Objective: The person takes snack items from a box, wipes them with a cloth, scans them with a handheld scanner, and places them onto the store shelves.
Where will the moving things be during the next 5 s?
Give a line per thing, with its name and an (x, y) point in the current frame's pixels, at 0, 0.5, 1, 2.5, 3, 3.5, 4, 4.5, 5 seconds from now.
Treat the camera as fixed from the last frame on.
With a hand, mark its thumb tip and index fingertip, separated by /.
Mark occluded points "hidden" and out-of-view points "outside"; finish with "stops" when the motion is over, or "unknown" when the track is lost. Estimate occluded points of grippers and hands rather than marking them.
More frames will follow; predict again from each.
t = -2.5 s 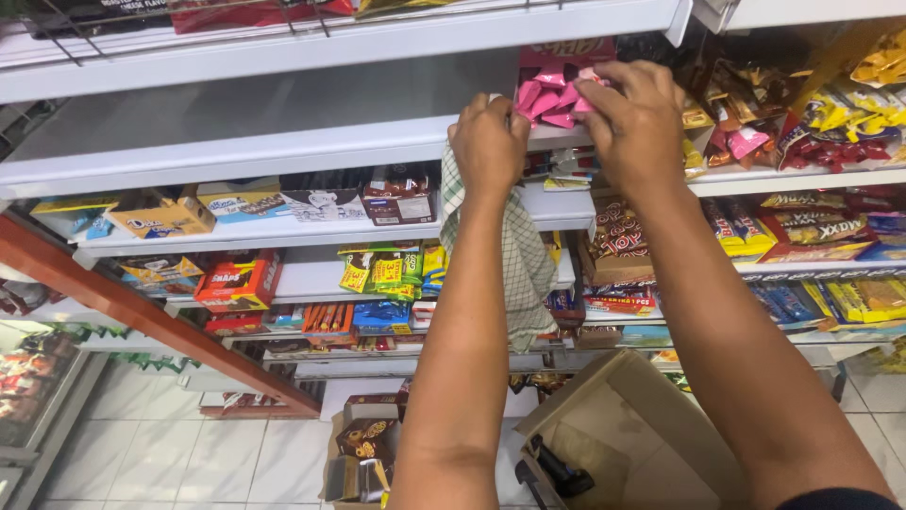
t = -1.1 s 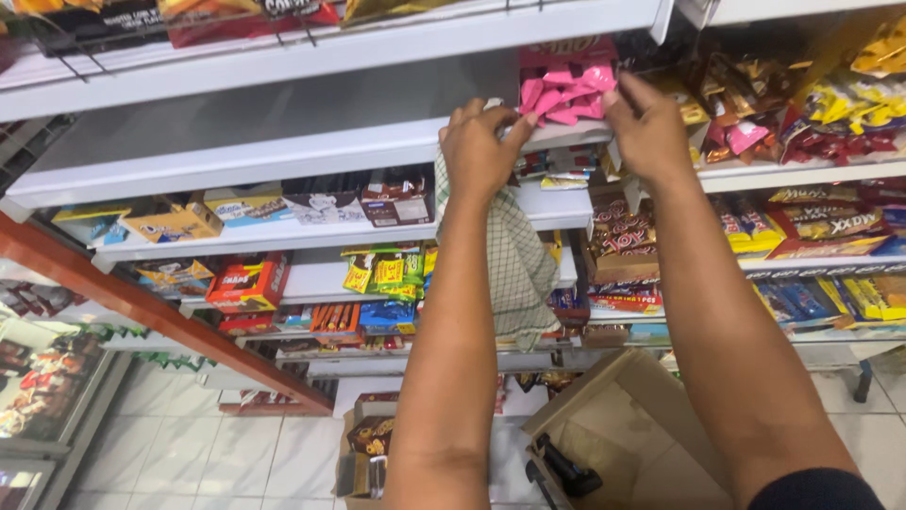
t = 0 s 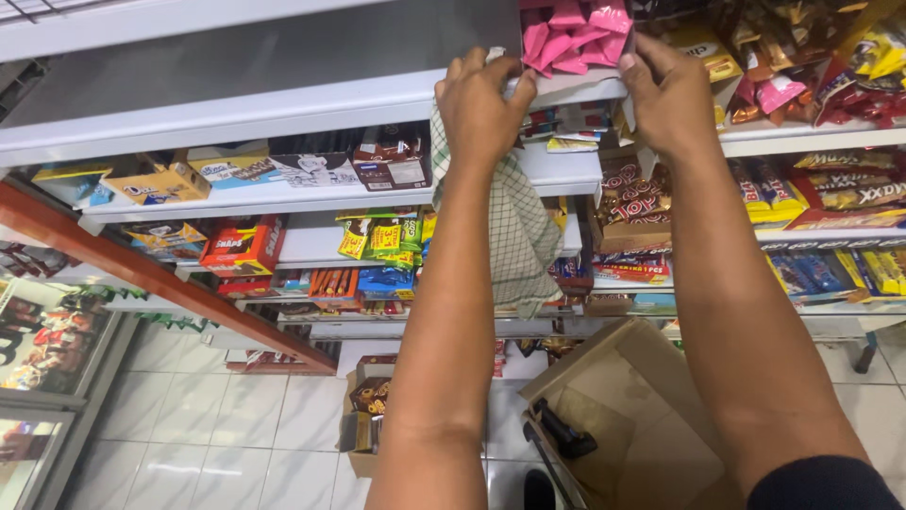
checkered cleaning cloth: (518, 227) (520, 232) hidden (478, 451) (485, 433) (486, 440) outside (393, 462) (368, 463)
long pink snack packet: hidden hidden hidden hidden hidden (479, 411) (408, 499) (362, 491) outside
right hand: (622, 60)/(623, 40) (632, 70)/(630, 53) (605, 170)/(617, 147) (472, 426)/(488, 428) (481, 410)/(490, 405) (484, 426)/(502, 426) outside (397, 467)/(401, 452) (368, 491)/(373, 494)

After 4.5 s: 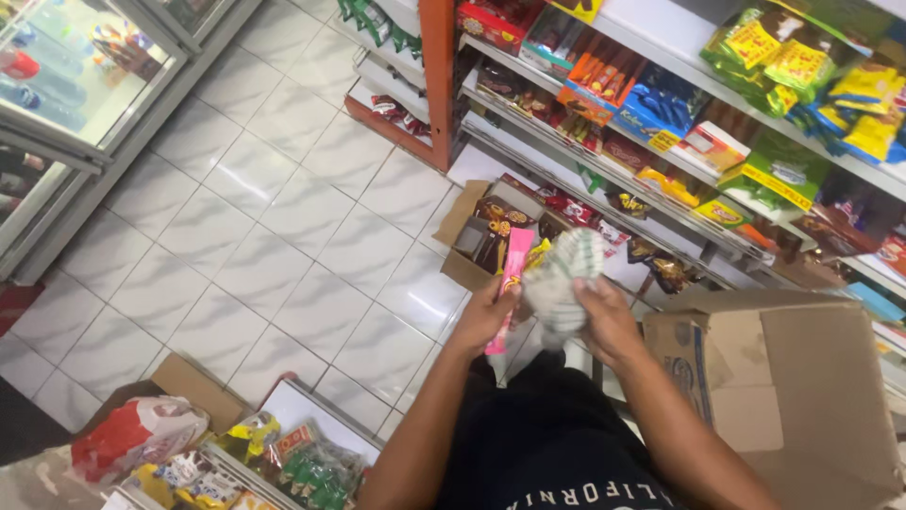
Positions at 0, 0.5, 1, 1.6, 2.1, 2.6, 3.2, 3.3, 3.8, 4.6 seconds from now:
checkered cleaning cloth: (562, 280) (554, 266) (603, 242) (567, 241) (547, 279) (639, 229) (539, 255) (538, 273) (580, 267) (517, 251)
long pink snack packet: (510, 288) (536, 319) (547, 299) (538, 297) (558, 318) (533, 308) (495, 299) (502, 306) (551, 278) (533, 318)
left hand: (515, 290)/(522, 293) (554, 315)/(557, 312) (559, 311)/(561, 301) (554, 305)/(554, 305) (584, 301)/(578, 310) (535, 271)/(546, 273) (493, 258)/(505, 266) (506, 266)/(516, 268) (550, 277)/(547, 272) (518, 271)/(518, 269)
right hand: (575, 287)/(569, 276) (546, 291)/(537, 297) (592, 233)/(578, 239) (604, 253)/(567, 239) (579, 272)/(579, 260) (689, 212)/(667, 199) (586, 223)/(584, 224) (597, 226)/(596, 232) (607, 250)/(573, 255) (536, 267)/(524, 265)

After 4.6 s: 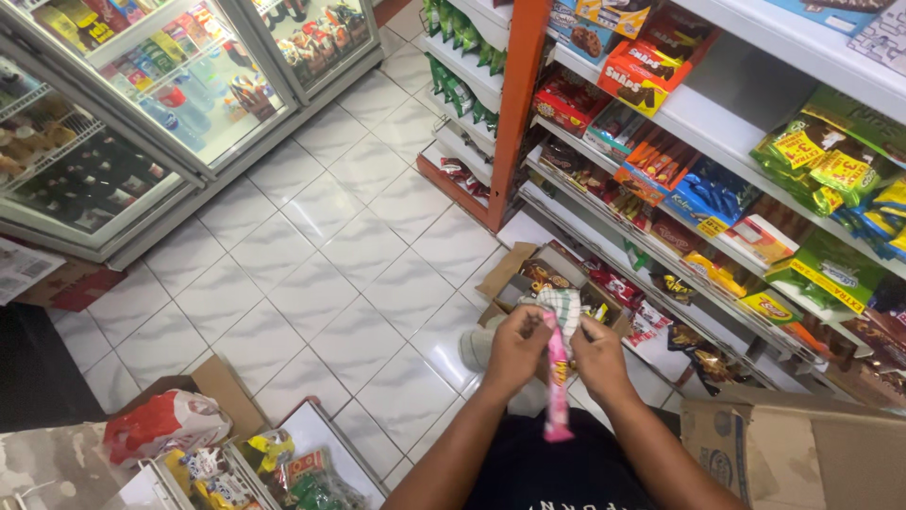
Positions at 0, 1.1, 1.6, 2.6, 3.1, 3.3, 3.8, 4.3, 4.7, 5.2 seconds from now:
checkered cleaning cloth: (552, 309) (539, 380) (524, 381) (560, 378) (672, 487) outside outside outside stops
long pink snack packet: (556, 374) (573, 372) (543, 361) (533, 322) (599, 292) (683, 385) (791, 458) (762, 435) (772, 424) (820, 462)
black handheld barcode scanner: hidden hidden hidden hidden hidden (701, 442) (701, 442) (701, 442) (701, 462) outside
left hand: (552, 323)/(552, 322) (531, 311)/(531, 313) (504, 308)/(506, 310) (490, 270)/(491, 276) (567, 250)/(560, 256) (652, 332)/(646, 337) (744, 432)/(729, 410) (727, 450)/(719, 436) (749, 455)/(745, 451) outside/(828, 485)
right hand: (568, 327)/(556, 323) (553, 350)/(542, 343) (534, 364)/(524, 350) (582, 379)/(580, 374) outside/(788, 503) outside outside (697, 417)/(693, 422) (715, 439)/(702, 447) outside

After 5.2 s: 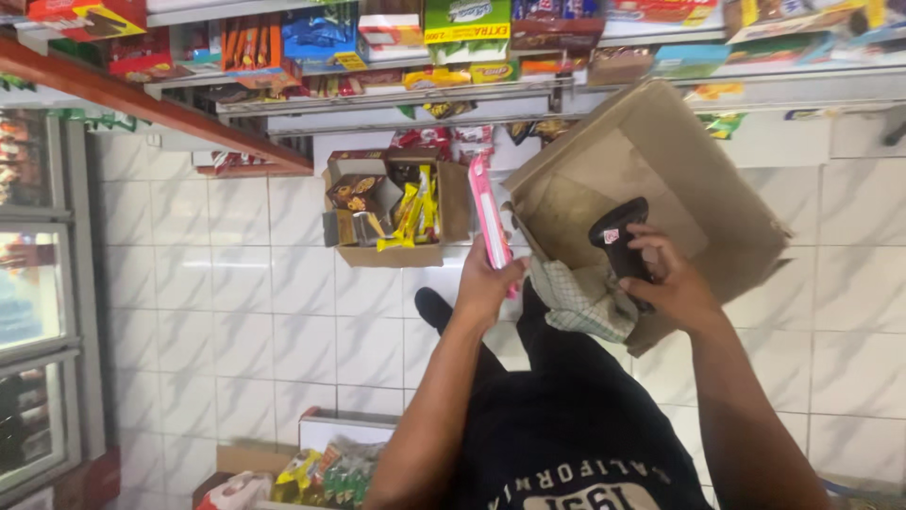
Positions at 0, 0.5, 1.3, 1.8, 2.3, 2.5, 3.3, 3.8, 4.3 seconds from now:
long pink snack packet: (491, 227) (523, 195) (466, 208) (488, 225) (467, 246) (438, 265) (273, 294) (263, 261) (368, 216)
black handheld barcode scanner: (624, 248) (602, 272) (525, 246) (526, 254) (505, 265) (472, 279) (324, 303) (345, 278) (426, 247)
left hand: (526, 261)/(513, 234) (539, 223)/(531, 209) (474, 251)/(467, 227) (491, 265)/(481, 235) (467, 283)/(456, 255) (434, 300)/(423, 281) (279, 329)/(263, 303) (259, 300)/(250, 273) (350, 255)/(345, 225)
right hand: (624, 282)/(634, 242) (641, 321)/(596, 253) (527, 291)/(528, 268) (528, 294)/(531, 272) (514, 302)/(513, 271) (485, 312)/(486, 281) (344, 334)/(340, 301) (350, 308)/(349, 276) (425, 287)/(428, 253)

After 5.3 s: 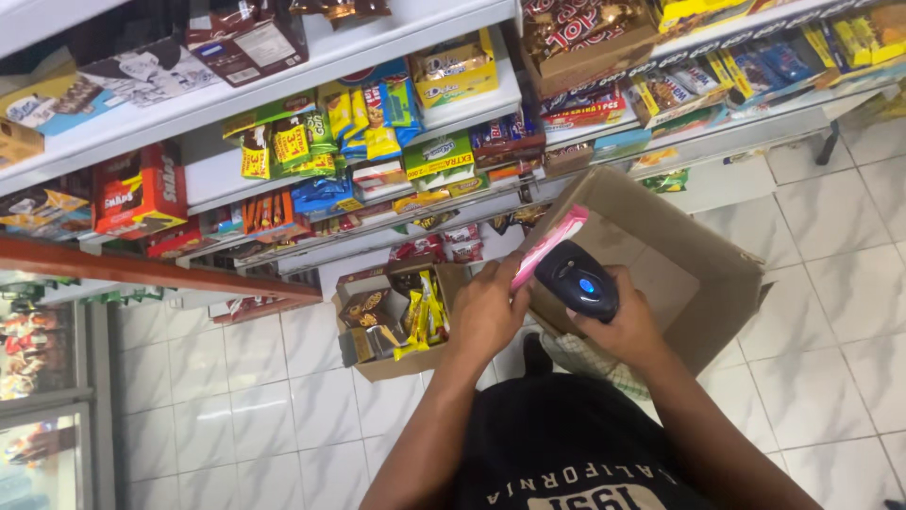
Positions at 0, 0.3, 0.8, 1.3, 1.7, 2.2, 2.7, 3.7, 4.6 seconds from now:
long pink snack packet: (548, 248) (548, 247) (536, 246) (540, 249) (536, 245) (540, 250) (534, 250) (488, 256) (475, 175)
black handheld barcode scanner: (578, 280) (577, 281) (567, 279) (574, 284) (583, 284) (580, 288) (578, 286) (607, 303) (526, 326)
left hand: (528, 284)/(520, 252) (530, 283)/(523, 250) (519, 284)/(510, 251) (520, 285)/(514, 252) (519, 284)/(511, 252) (521, 286)/(514, 255) (518, 286)/(509, 255) (490, 288)/(475, 272) (479, 188)/(497, 169)
right hand: (571, 311)/(589, 276) (571, 312)/(585, 279) (564, 310)/(574, 281) (569, 315)/(581, 286) (578, 318)/(593, 286) (576, 317)/(589, 288) (575, 318)/(579, 292) (607, 325)/(605, 324) (531, 227)/(521, 189)

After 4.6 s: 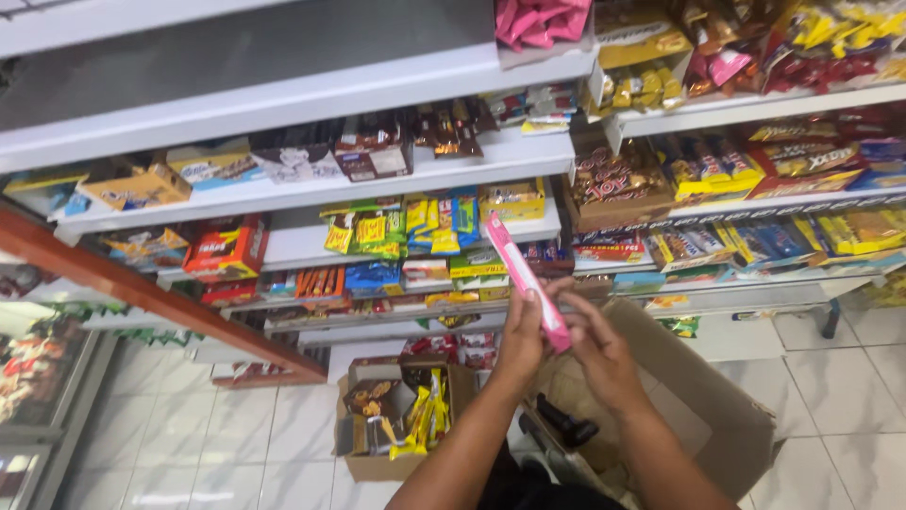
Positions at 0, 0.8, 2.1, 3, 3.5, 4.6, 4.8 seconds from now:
long pink snack packet: (527, 282) (575, 93) (518, 43) (523, 59) hidden hidden hidden
left hand: (530, 293)/(545, 281) (520, 76)/(508, 40) (512, 74)/(505, 51) (513, 73)/(508, 52) (512, 69)/(507, 50) (523, 54)/(508, 45) (525, 51)/(510, 44)
right hand: (570, 332)/(563, 300) (613, 161)/(624, 132) (526, 93)/(524, 55) (534, 53)/(531, 41) (542, 43)/(554, 20) (555, 44)/(563, 26) (543, 43)/(545, 25)

